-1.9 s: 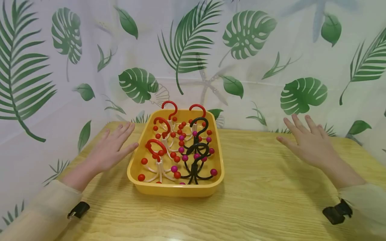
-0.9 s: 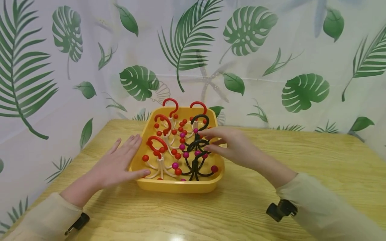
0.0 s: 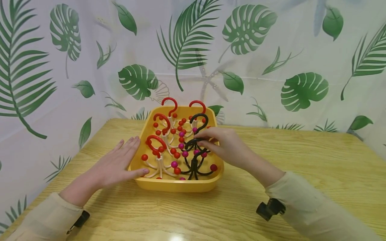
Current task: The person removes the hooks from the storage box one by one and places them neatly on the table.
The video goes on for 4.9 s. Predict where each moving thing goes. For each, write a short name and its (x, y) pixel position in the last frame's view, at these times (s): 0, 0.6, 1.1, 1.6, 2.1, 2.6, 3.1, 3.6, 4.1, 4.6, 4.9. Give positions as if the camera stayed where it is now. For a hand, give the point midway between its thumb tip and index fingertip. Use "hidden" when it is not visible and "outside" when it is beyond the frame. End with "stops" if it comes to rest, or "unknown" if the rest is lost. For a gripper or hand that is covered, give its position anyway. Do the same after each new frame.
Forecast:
black multi-prong hook with pink beads: (194, 162) (200, 150) (223, 136) (238, 129) (239, 125) (234, 122) (231, 121) (228, 122) stops
right hand: (202, 140) (208, 125) (232, 109) (243, 104) (243, 102) (240, 102) (238, 101) (237, 102) (237, 102) (238, 97) (221, 91)

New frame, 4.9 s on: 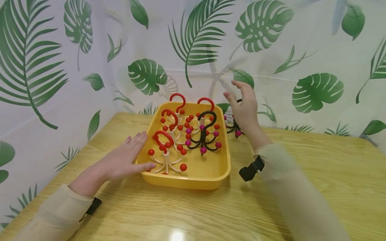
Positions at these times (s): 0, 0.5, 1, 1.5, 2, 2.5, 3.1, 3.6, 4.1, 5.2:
white multi-prong hook with red top and beads: (166, 157) (166, 157) (166, 157) (166, 157) (167, 156) (168, 151) (179, 141) (184, 142) (189, 143) (221, 133)
right hand: (231, 90) (177, 118) (168, 132) (168, 135) (167, 135) (169, 126) (180, 113) (188, 112) (194, 113) (232, 105)

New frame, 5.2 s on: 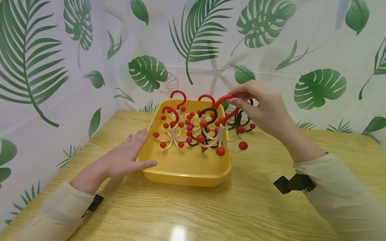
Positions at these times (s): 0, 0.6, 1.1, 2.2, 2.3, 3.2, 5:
white multi-prong hook with red top and beads: (222, 130) (246, 123) (262, 120) (276, 120) (276, 120) (274, 122) (269, 123)
right hand: (233, 102) (255, 96) (269, 94) (283, 98) (283, 99) (282, 101) (236, 99)

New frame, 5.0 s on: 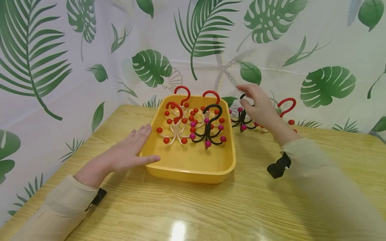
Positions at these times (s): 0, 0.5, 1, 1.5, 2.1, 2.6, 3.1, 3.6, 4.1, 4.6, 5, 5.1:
black multi-prong hook with pink beads: (207, 128) (207, 128) (207, 128) (207, 128) (210, 125) (211, 121) (219, 116) (241, 113) (268, 115) (293, 116) (310, 120) (312, 120)
right hand: (241, 96) (221, 109) (218, 111) (218, 109) (218, 106) (219, 100) (229, 94) (250, 87) (275, 86) (300, 88) (319, 92) (321, 93)

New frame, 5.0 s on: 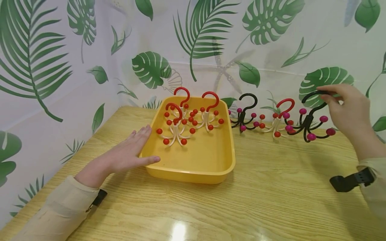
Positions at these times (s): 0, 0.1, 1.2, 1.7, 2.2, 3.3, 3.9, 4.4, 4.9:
black multi-prong hook with pink beads: (308, 120) (311, 120) (318, 126) stops
right hand: (317, 93) (319, 93) (327, 102) (326, 103) (326, 104) (309, 96) (251, 91) (206, 106) (191, 115)

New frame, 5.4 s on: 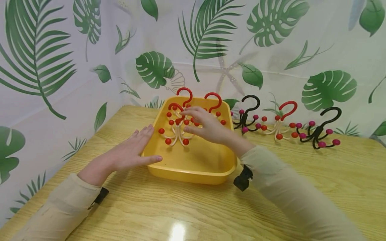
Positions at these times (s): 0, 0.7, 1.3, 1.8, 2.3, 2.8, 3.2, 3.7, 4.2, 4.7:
white multi-prong hook with red top and beads: (178, 127) (178, 127) (185, 129) (198, 125) (216, 121) (241, 120) (256, 123) (261, 133) (256, 140) (251, 142)
right hand: (189, 122) (186, 125) (191, 121) (204, 112) (224, 105) (249, 100) (262, 101) (268, 110) (264, 117) (259, 120)

